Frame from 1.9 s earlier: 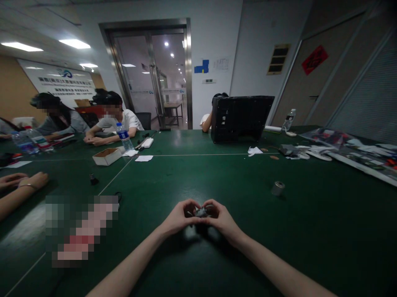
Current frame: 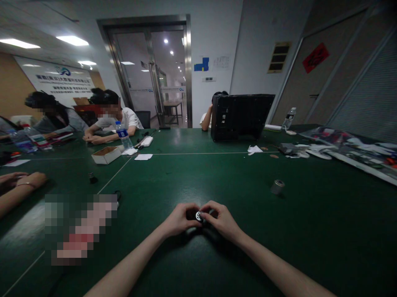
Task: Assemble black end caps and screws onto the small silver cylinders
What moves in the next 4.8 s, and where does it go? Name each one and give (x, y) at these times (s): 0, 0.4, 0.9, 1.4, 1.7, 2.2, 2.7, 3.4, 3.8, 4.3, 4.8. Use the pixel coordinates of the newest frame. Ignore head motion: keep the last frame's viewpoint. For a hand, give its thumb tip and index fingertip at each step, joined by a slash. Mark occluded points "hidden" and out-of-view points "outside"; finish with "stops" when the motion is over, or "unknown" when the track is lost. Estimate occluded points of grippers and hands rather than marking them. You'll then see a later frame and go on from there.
small silver cylinder: (199, 216) (199, 216) (199, 216) (200, 216) (203, 217) (204, 217) (202, 217) (217, 211) (287, 200) (296, 206) (295, 206)
left hand: (203, 227)/(203, 218) (203, 226)/(203, 217) (202, 226)/(203, 217) (202, 225)/(203, 219) (203, 224)/(204, 218) (201, 219)/(199, 219) (200, 218)/(200, 217) (199, 223)/(202, 223) stops
right hand: (200, 214)/(200, 215) (201, 214)/(200, 215) (201, 214)/(199, 214) (201, 214)/(199, 214) (201, 218)/(199, 217) (200, 220)/(198, 218) (204, 218)/(200, 212) (218, 204)/(215, 202) (283, 200)/(282, 195) (295, 209)/(298, 202) (275, 200)/(284, 185)

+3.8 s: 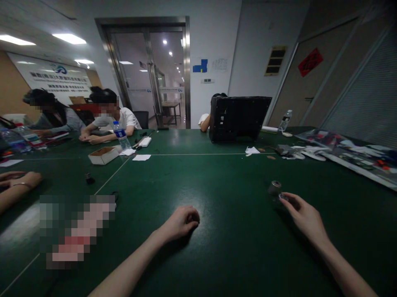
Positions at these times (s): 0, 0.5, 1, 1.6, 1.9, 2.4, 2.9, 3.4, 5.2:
small silver cylinder: (283, 200) (293, 207) stops
tiny black end cap with screw: hidden hidden (198, 222) (200, 219) (200, 220) (218, 208) (299, 192) (294, 199) hidden
left hand: (198, 225)/(200, 225) (198, 224)/(200, 224) (198, 225)/(199, 224) (202, 219)/(201, 224) (204, 216)/(200, 225) (199, 209)/(197, 222) (202, 210)/(197, 222) (201, 212)/(197, 223) (202, 215)/(197, 224)
right hand: (280, 201)/(279, 196) (291, 210)/(294, 203) (273, 201)/(281, 186) (201, 222)/(198, 221) (201, 221)/(198, 221) (218, 209)/(220, 208) (301, 195)/(302, 191) (297, 200)/(297, 198) (266, 184)/(268, 181)

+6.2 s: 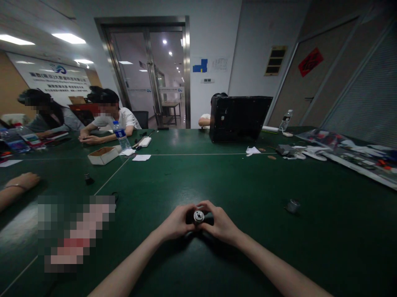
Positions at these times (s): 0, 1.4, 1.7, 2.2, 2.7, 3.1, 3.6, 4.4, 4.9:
small silver cylinder: (198, 217) (198, 209) (197, 209) (200, 211) (201, 212) (197, 219) (198, 221) (199, 218) (200, 216)
left hand: (200, 229)/(203, 215) (198, 218)/(196, 205) (198, 218)/(197, 206) (197, 218)/(197, 208) (200, 228)/(203, 213) (203, 231)/(201, 220) (202, 236)/(203, 224) (203, 230)/(203, 224) (203, 228)/(206, 221)
right hand: (200, 228)/(197, 208) (204, 217)/(204, 207) (204, 221)/(203, 209) (204, 221)/(203, 208) (202, 221)/(200, 208) (200, 228)/(194, 215) (200, 221)/(197, 215) (202, 217)/(199, 216) (201, 214)/(199, 215)

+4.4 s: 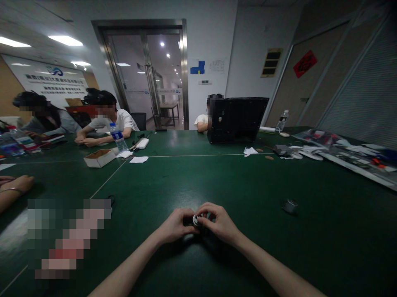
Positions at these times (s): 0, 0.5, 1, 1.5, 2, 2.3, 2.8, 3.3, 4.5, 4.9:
small silver cylinder: (197, 220) (197, 219) (197, 218) (199, 217) (196, 214) (194, 209) (192, 208) (191, 207) (208, 203) (259, 180)
tiny black end cap with screw: hidden hidden hidden hidden (203, 205) (202, 206) (202, 207) (197, 222) (200, 223) (200, 223)
left hand: (201, 233)/(201, 226) (201, 230)/(204, 224) (201, 230)/(202, 222) (200, 230)/(198, 221) (198, 220)/(200, 213) (196, 216)/(199, 207) (195, 212)/(198, 205) (194, 212)/(195, 206) (197, 213)/(198, 203) (198, 214)/(198, 208)
right hand: (199, 220)/(196, 219) (199, 216)/(196, 217) (199, 216)/(196, 217) (200, 213)/(198, 214) (206, 205)/(202, 203) (204, 208)/(201, 202) (203, 207)/(200, 203) (200, 225)/(196, 224) (205, 211)/(206, 197) (257, 185)/(259, 178)

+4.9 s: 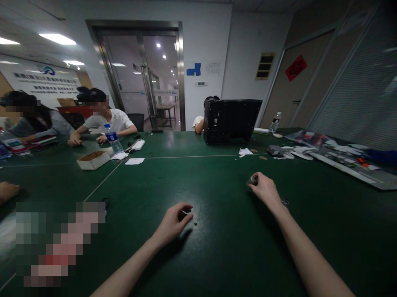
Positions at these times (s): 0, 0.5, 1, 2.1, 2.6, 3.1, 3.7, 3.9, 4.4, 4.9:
small silver cylinder: (284, 203) (284, 203) (284, 203) (284, 203) (284, 203) (284, 203) (284, 203) (284, 203) (284, 203) (277, 200)
tiny black end cap with screw: (195, 224) (195, 224) (195, 224) (195, 224) (195, 223) (265, 171) (261, 175) (261, 175) hidden hidden
right hand: (251, 185)/(253, 178) (254, 187)/(257, 180) (255, 185)/(259, 175) (218, 197)/(215, 194) (195, 228)/(194, 227) (267, 171)/(265, 169) (264, 175)/(262, 173) (264, 176)/(261, 175) (279, 188)/(282, 185) (276, 201)/(278, 195)

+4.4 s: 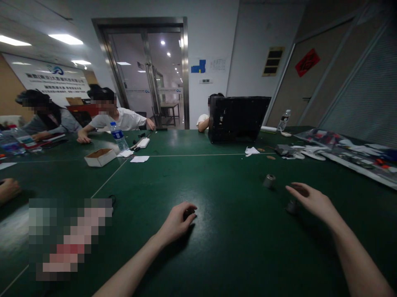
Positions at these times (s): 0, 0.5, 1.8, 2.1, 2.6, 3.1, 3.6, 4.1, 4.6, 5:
small silver cylinder: (292, 206) (290, 201) (199, 218) (199, 218) (199, 216) (195, 214) (193, 213) (193, 214) stops
left hand: (197, 215)/(199, 211) (197, 216)/(199, 212) (191, 219)/(197, 212) (195, 224)/(199, 216) (199, 221)/(201, 214) (196, 209)/(197, 213) (196, 212)/(197, 211) (198, 219)/(197, 214) (198, 220)/(198, 212) (197, 226)/(200, 215)
right hand: (290, 189)/(293, 186) (286, 203)/(288, 196) (200, 228)/(197, 208) (200, 229)/(196, 209) (200, 229)/(197, 207) (199, 224)/(196, 210) (200, 214)/(198, 208) (198, 215)/(200, 214) stops

